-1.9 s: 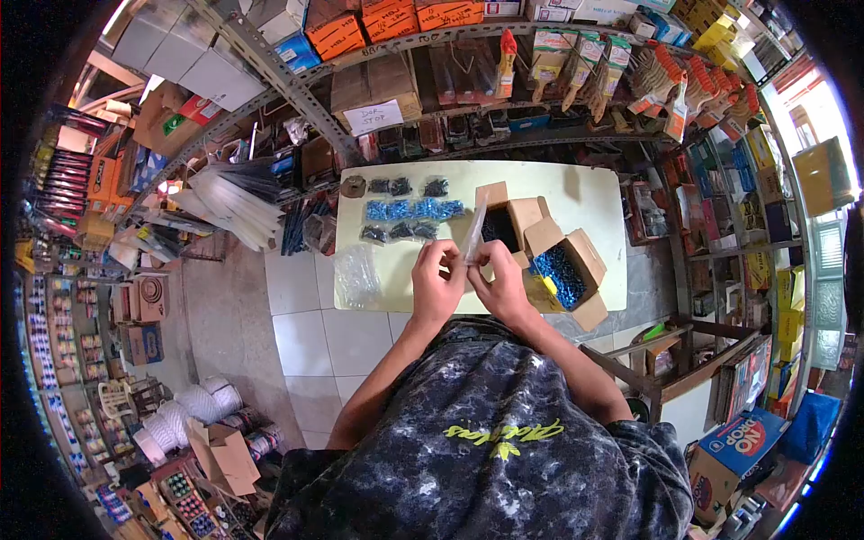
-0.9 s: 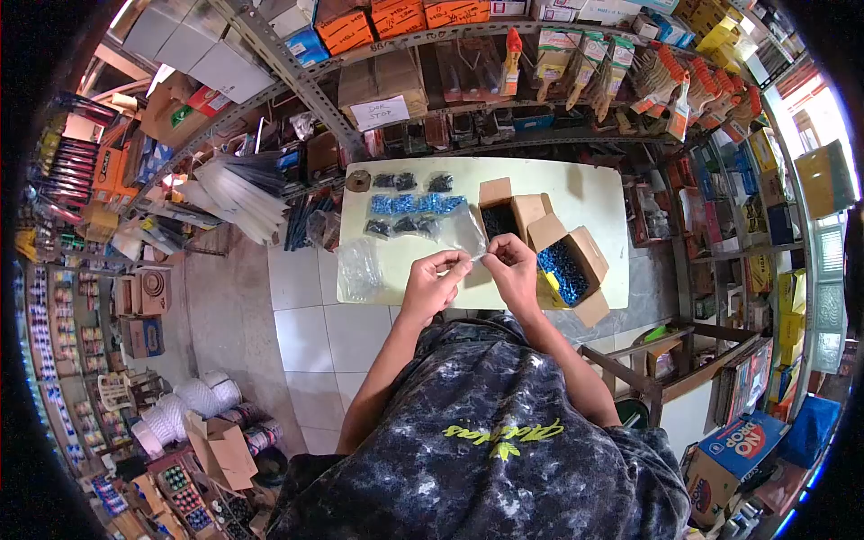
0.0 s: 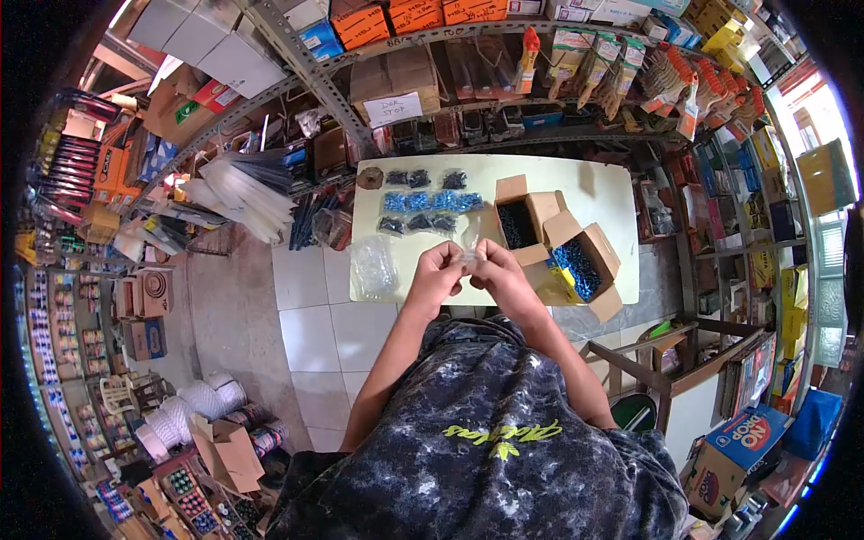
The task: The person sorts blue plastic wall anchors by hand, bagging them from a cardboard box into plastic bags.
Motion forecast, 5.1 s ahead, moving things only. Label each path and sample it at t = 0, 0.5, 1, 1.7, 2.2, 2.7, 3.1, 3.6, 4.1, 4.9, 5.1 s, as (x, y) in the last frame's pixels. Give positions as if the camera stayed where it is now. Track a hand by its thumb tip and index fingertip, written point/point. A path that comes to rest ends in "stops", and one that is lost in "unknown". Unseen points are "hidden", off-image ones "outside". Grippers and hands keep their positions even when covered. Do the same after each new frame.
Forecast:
small clear plastic bag: (470, 254) (462, 238) (437, 229) (438, 234) (439, 245) (439, 245) (441, 249) (465, 248) (480, 248) (463, 269) (457, 277)
left hand: (473, 270)/(461, 266) (454, 251)/(445, 235) (439, 244)/(431, 244) (429, 255)/(416, 249) (433, 271)/(425, 259) (434, 275)/(431, 269) (428, 269)/(429, 262) (457, 282)/(467, 262) (461, 257)/(457, 254) (456, 270)/(452, 267) (445, 282)/(441, 279)
right hand: (477, 260)/(482, 262) (462, 260)/(474, 259) (451, 259)/(467, 243) (451, 263)/(457, 240) (447, 267)/(454, 266) (455, 271)/(465, 273) (455, 277)/(461, 276) (482, 269)/(488, 268) (486, 274)/(490, 268) (573, 262)/(577, 251) (567, 269)/(575, 248)

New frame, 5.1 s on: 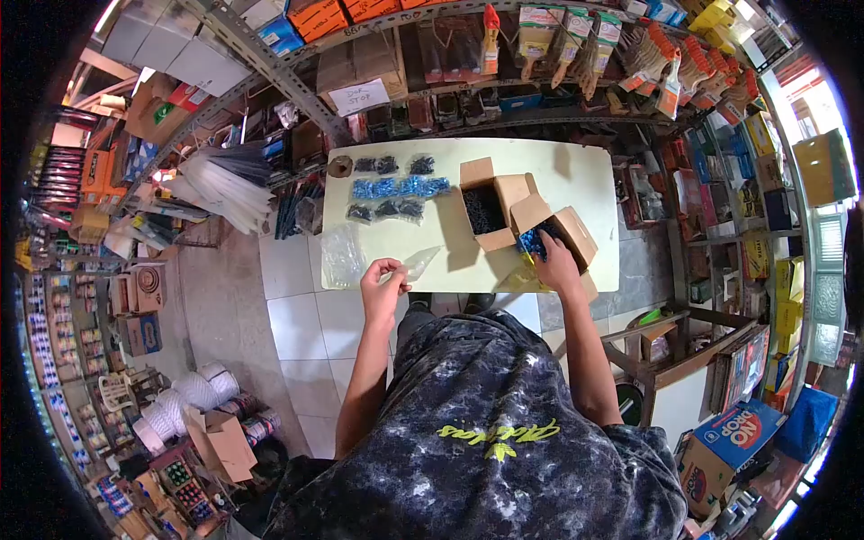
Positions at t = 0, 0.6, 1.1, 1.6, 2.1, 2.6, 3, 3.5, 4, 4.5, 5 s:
small clear plastic bag: (416, 263) (393, 268) (373, 264) (360, 264) (360, 260) (363, 262) (365, 263) (366, 265) (361, 271) (366, 269) (374, 261)
pinch of blue wall anchors: hidden hidden hidden hidden (537, 242) (547, 247) (554, 247) (433, 242) (431, 244) (419, 242) (419, 242)
left hand: (403, 268)/(400, 266) (379, 274)/(378, 265) (360, 269)/(358, 265) (348, 269)/(347, 266) (347, 266)/(346, 263) (350, 267)/(349, 262) (350, 270)/(349, 264) (351, 271)/(350, 266) (347, 278)/(345, 274) (353, 273)/(352, 269) (360, 266)/(360, 260)
right hand: (536, 254)/(545, 233) (534, 250)/(547, 237) (531, 248)/(542, 242) (535, 247)/(544, 238) (538, 243)/(547, 239) (553, 240)/(556, 243) (563, 235)/(563, 234) (443, 236)/(434, 231) (431, 245)/(432, 236) (516, 238)/(504, 231) (533, 249)/(545, 248)

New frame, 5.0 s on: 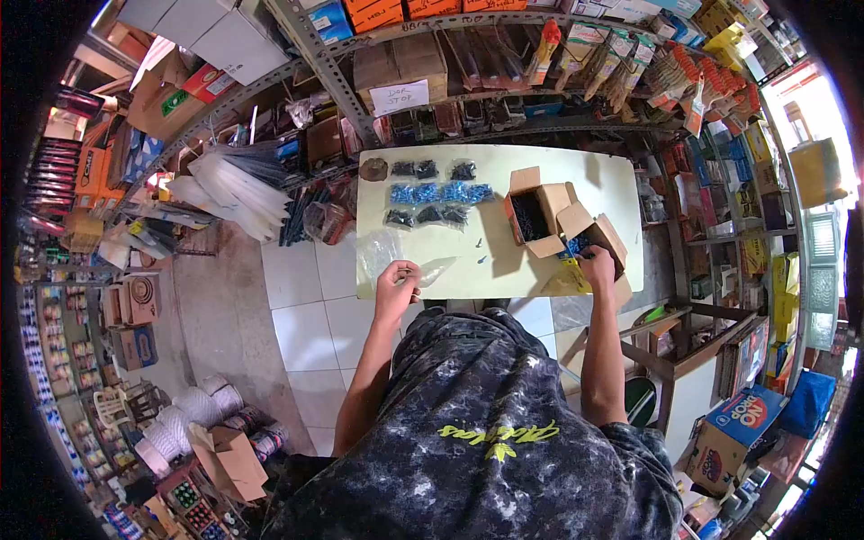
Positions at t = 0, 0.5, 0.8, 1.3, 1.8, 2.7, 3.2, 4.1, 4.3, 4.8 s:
pinch of blue wall anchors: hidden (540, 267) (495, 260) (482, 235) (482, 235) (482, 235) (482, 235) hidden hidden hidden
pinch of blue wall anchors: hidden hidden hidden hidden hidden (589, 259) (565, 241) (493, 250) (488, 258) (488, 258)
left hand: (417, 275)/(416, 269) (412, 276)/(411, 269) (413, 278)/(411, 271) (412, 283)/(411, 278) (419, 280)/(419, 273) (417, 280)/(416, 274) (413, 285)/(412, 279) (407, 290)/(405, 287) (407, 289)/(404, 285) (416, 289)/(414, 280)
right hand: (576, 255)/(585, 254) (545, 256)/(537, 258) (491, 264)/(495, 253) (549, 243)/(549, 234) (582, 256)/(590, 246) (589, 256)/(593, 258) (569, 240)/(564, 233) (497, 254)/(495, 237) (539, 245)/(540, 235) (580, 253)/(586, 254)

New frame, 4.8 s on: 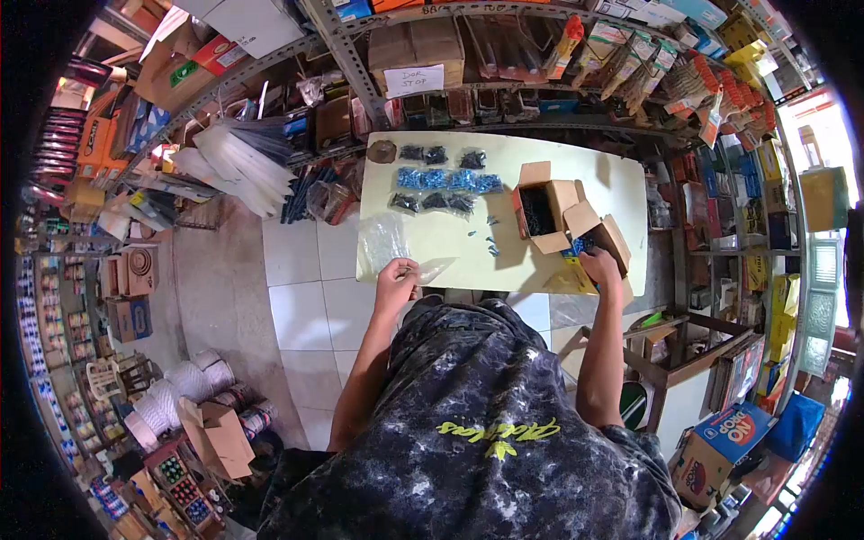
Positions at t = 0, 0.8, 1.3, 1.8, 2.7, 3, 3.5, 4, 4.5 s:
pinch of blue wall anchors: hidden (610, 258) (497, 254) (500, 240) hidden hidden hidden hidden hidden
pinch of blue wall anchors: hidden hidden hidden hidden hidden hidden (602, 259) (568, 253) (503, 252)
right hand: (585, 252)/(590, 254) (612, 246)/(611, 248) (511, 259)/(500, 249) (513, 236)/(503, 228) (581, 254)/(588, 251) (583, 256)/(590, 256) (604, 252)/(604, 257) (583, 248)/(570, 242) (512, 246)/(505, 242)

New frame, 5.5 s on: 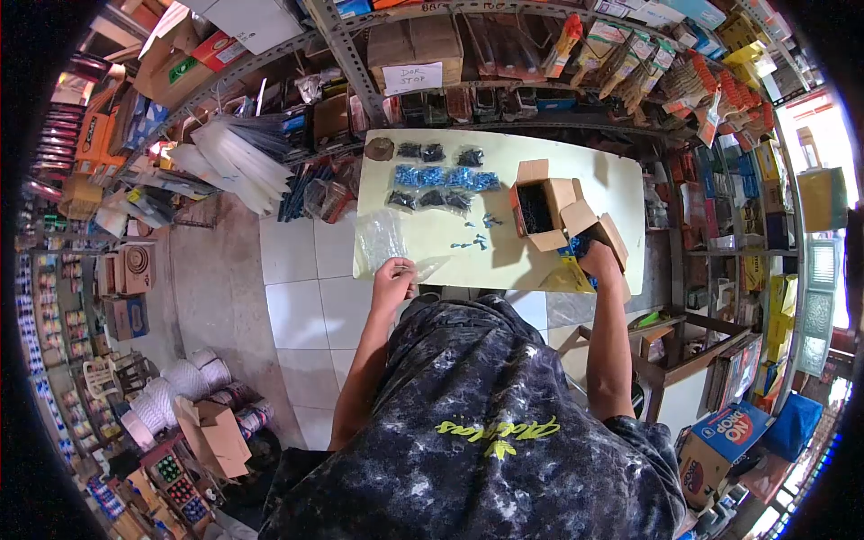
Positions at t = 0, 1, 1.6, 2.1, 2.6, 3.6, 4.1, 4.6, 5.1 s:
pinch of blue wall anchors: hidden (610, 256) (507, 271) (498, 231) hidden hidden hidden hidden hidden
pinch of blue wall anchors: hidden hidden hidden hidden hidden (600, 253) (511, 270) (500, 235) hidden
right hand: (579, 254)/(588, 252) (617, 247)/(610, 241) (511, 271)/(505, 267) (503, 242)/(503, 225) (580, 253)/(589, 255) (608, 247)/(604, 241) (521, 264)/(509, 262) (501, 241)/(494, 239) (580, 253)/(590, 249)

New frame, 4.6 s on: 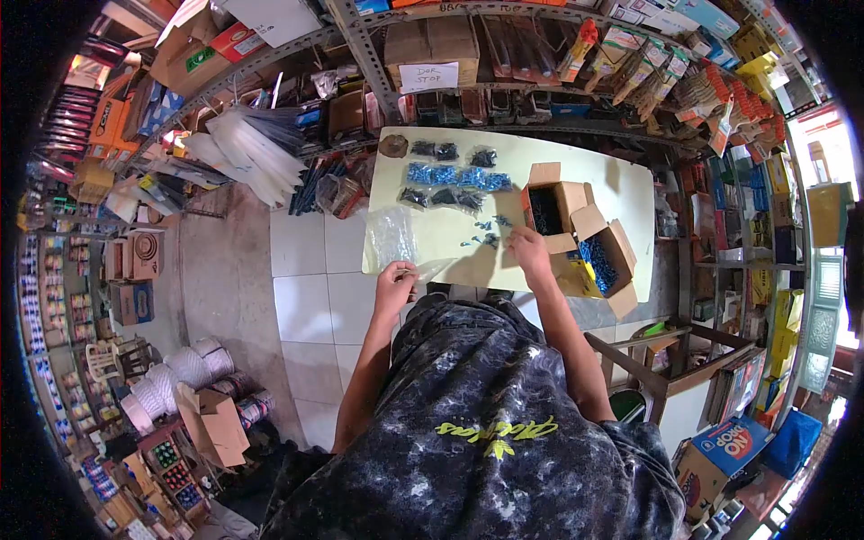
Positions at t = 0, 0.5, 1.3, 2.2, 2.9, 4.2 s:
pinch of blue wall anchors: hidden hidden (610, 259) (517, 258) hidden hidden
right hand: (511, 242)/(504, 240) (589, 258)/(599, 254) (612, 252)/(613, 260) (519, 262)/(513, 251) (596, 252)/(593, 242) (623, 247)/(607, 247)

